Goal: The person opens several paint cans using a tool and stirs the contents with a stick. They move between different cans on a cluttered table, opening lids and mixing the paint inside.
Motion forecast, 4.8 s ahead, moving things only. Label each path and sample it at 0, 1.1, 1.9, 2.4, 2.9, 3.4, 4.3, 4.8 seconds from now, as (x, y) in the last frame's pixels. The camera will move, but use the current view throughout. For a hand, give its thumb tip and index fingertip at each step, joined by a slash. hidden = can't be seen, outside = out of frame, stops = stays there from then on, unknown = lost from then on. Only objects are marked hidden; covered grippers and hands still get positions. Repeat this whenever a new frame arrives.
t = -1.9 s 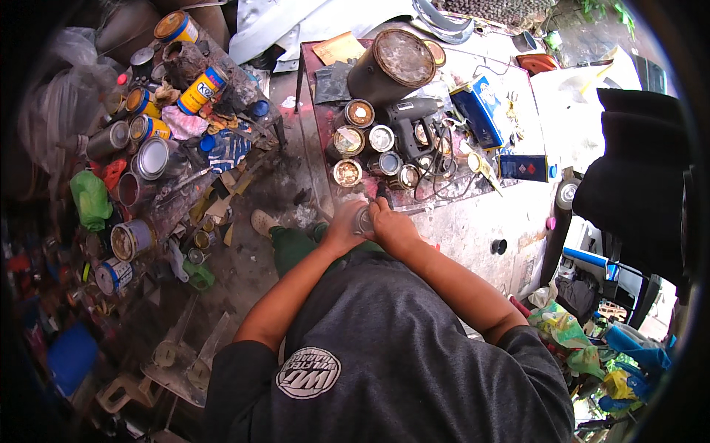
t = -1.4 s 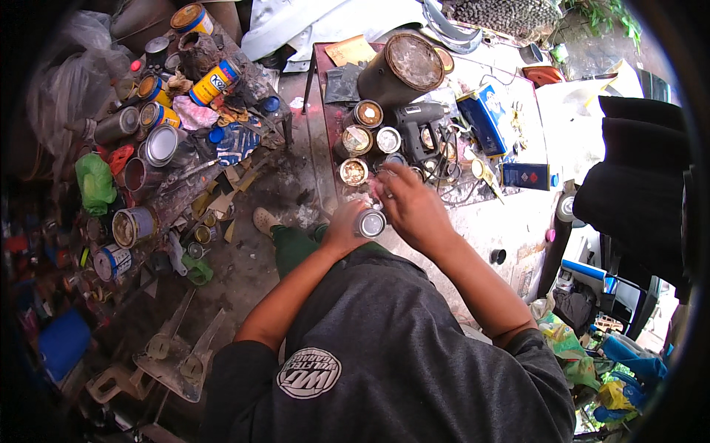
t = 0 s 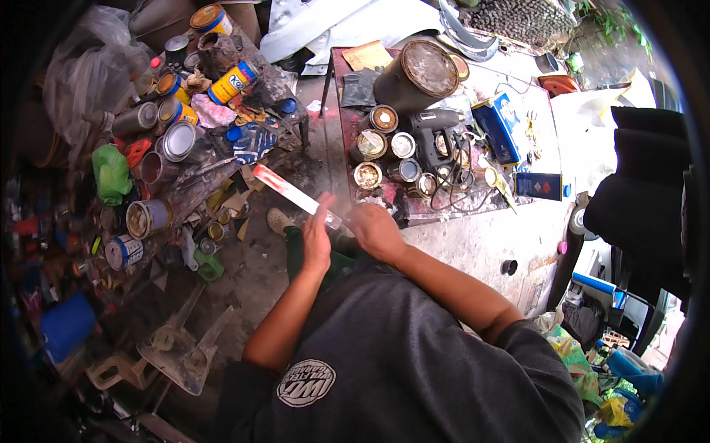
paint-stained metal stirring stick: (297, 197) (382, 175) (362, 165) (214, 278) (219, 343) (223, 346) (232, 307) (231, 301)
small yellow and blue paint can: (406, 171) (406, 171) (406, 171) (405, 173) (402, 187) (343, 206) hidden hidden
left hand: (323, 207)/(336, 197) (385, 200)/(381, 203) (373, 195)/(371, 198) (249, 288)/(263, 284) (242, 352)/(251, 350) (241, 351)/(249, 348) (235, 304)/(240, 298) (232, 302)/(239, 295)
right hand: (349, 227)/(348, 217) (347, 233)/(340, 221) (346, 227)/(340, 215) (396, 191)/(403, 172) (384, 210)/(414, 180) (328, 221)/(329, 182) (191, 268)/(185, 266) (189, 260)/(185, 259)

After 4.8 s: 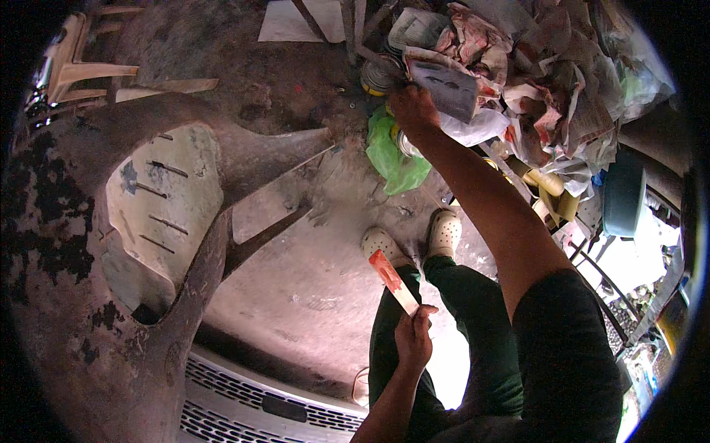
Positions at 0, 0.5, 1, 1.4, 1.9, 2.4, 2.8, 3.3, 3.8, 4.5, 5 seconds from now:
paint-stained metal stirring stick: (394, 282) (400, 287) (345, 162) (354, 132) (340, 137) (354, 149) (381, 186) outside hidden hidden hidden
small yellow and blue paint can: hidden (378, 108) (391, 166) (400, 167) (399, 163) (398, 159) (397, 155) (397, 155) hidden hidden hidden
left hand: (419, 311)/(433, 312) (426, 316)/(438, 317) (372, 184)/(380, 186) (371, 168)/(372, 164) (366, 168)/(375, 166) (386, 185)/(391, 176) (415, 235)/(420, 222) outside/(525, 422) unknown
right hand: (402, 106)/(399, 94) (388, 115)/(385, 94) (407, 180)/(406, 152) (412, 180)/(411, 159) (389, 153)/(384, 137) (399, 164)/(389, 141) (462, 290)/(474, 263) outside unknown

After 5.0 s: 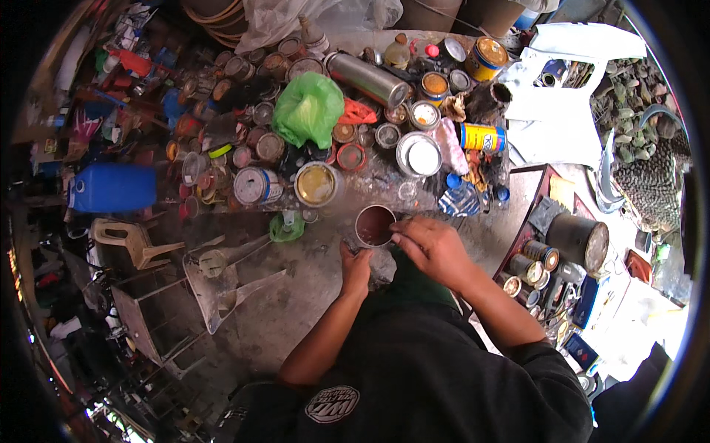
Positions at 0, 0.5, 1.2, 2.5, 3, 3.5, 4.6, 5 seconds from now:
paint-stained metal stirring stick: (388, 230) (344, 328) (321, 367) (307, 374) (308, 378) (306, 377) (304, 368) (309, 379)
spray gun with metal paint cup: (374, 226) (331, 323) (301, 355) (313, 367) (316, 368) (313, 362) stops
left hand: (370, 248)/(356, 236) (328, 324)/(306, 302) (299, 345)/(284, 334) (320, 354)/(315, 344) (324, 355)/(320, 348) (321, 349)/(319, 343) stops
right hand: (400, 240)/(399, 229) (353, 337)/(351, 324) (329, 375)/(324, 366) (316, 382)/(314, 375) (317, 384)/(314, 379) (309, 380)/(304, 373) (316, 375)/(309, 370) (316, 382)/(312, 377)

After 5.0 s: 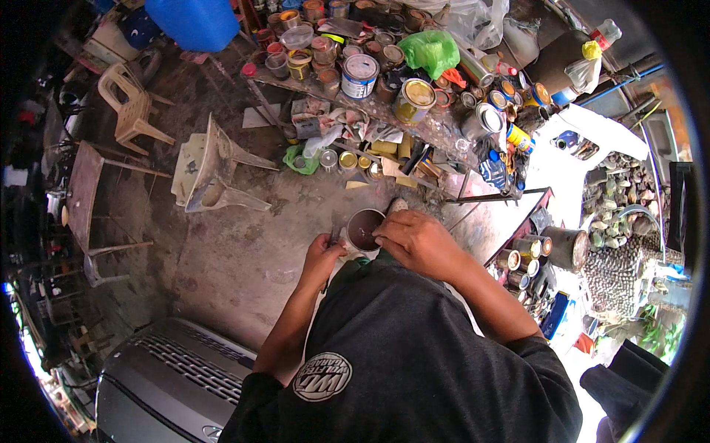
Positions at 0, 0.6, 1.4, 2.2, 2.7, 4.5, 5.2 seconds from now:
paint-stained metal stirring stick: (375, 235) (384, 230) (385, 234) (384, 232) (383, 235) (389, 240) (382, 241)
spray gun with metal paint cup: (365, 230) (369, 234) (370, 237) (380, 229) (369, 235) (351, 220) (358, 225)
left hand: (344, 250)/(341, 241) (345, 252)/(343, 242) (347, 255)/(344, 245) (352, 251)/(346, 243) (346, 254)/(341, 244) (326, 240)/(314, 232) (331, 247)/(322, 238)
right hand: (385, 240)/(383, 231) (392, 241)/(390, 233) (397, 248)/(393, 240) (392, 241)/(391, 236) (394, 246)/(393, 239) (402, 252)/(399, 238) (400, 251)/(398, 241)

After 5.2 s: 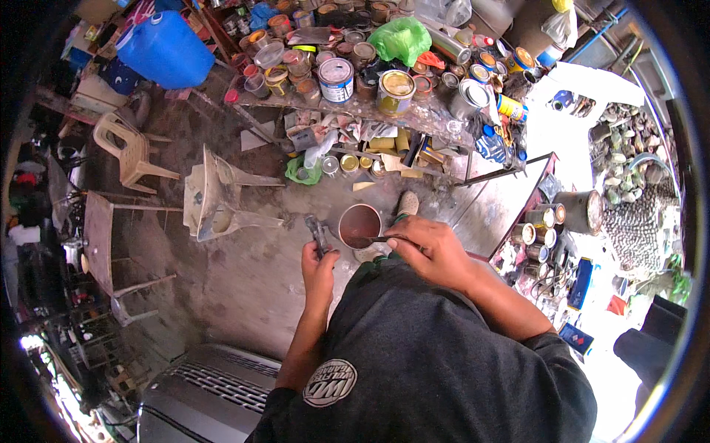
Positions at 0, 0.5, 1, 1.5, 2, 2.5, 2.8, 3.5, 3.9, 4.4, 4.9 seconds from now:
paint-stained metal stirring stick: (375, 239) (383, 234) (383, 242) (379, 246) (379, 245) (382, 239) (382, 239) (389, 218) (384, 235) (390, 231) (388, 211)
spray gun with metal paint cup: (358, 226) (373, 236) (376, 238) (376, 235) (377, 232) (378, 232) (378, 233) (373, 226) (361, 218) stops
left hand: (335, 252)/(326, 245) (349, 259)/(348, 252) (354, 259)/(351, 252) (352, 258)/(349, 249) (352, 255)/(349, 247) (353, 254)/(350, 247) (353, 255)/(349, 247) (347, 250)/(341, 241) (338, 244)/(325, 236) stops
right hand: (395, 246)/(391, 236) (392, 242)/(388, 234) (395, 247)/(394, 240) (394, 248)/(392, 241) (395, 249)/(391, 241) (396, 244)/(394, 235) (398, 243)/(395, 234) (405, 227)/(406, 219) (400, 246)/(398, 236) (399, 243)/(398, 229) (402, 224)/(398, 210)

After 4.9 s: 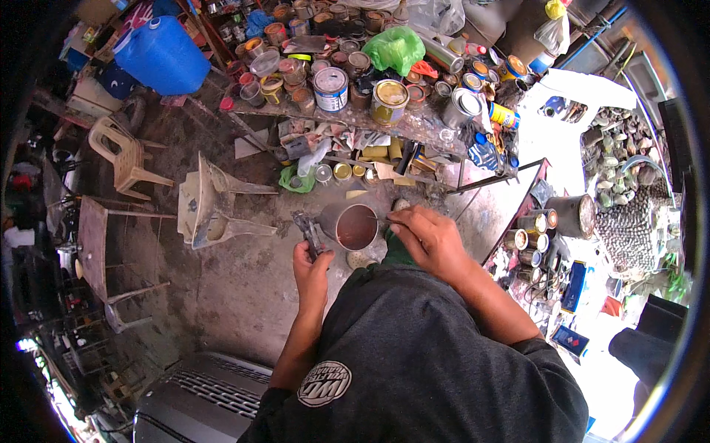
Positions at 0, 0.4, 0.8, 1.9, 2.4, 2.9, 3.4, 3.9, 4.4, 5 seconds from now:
paint-stained metal stirring stick: (383, 220) (383, 224) (374, 225) (366, 247) (367, 246) (374, 240) (378, 231) (412, 202) (470, 141) (498, 93)
spray gun with metal paint cup: (354, 226) (353, 226) (359, 237) (364, 242) (367, 237) (371, 237) (372, 236) (391, 218) (428, 168) (449, 111)
left hand: (329, 251)/(317, 243) (328, 251)/(318, 243) (336, 257)/(332, 248) (343, 263)/(340, 255) (345, 259)/(343, 251) (347, 258)/(344, 248) (346, 256)/(343, 247) (362, 233)/(359, 226) (398, 175)/(393, 168) (428, 116)/(417, 109)
right hand: (396, 232)/(393, 219) (399, 231)/(396, 220) (384, 239)/(380, 229) (382, 251)/(378, 243) (387, 249)/(380, 242) (394, 244)/(389, 237) (396, 241)/(391, 232) (427, 218)/(423, 208) (482, 152)/(478, 137) (508, 108)/(506, 94)

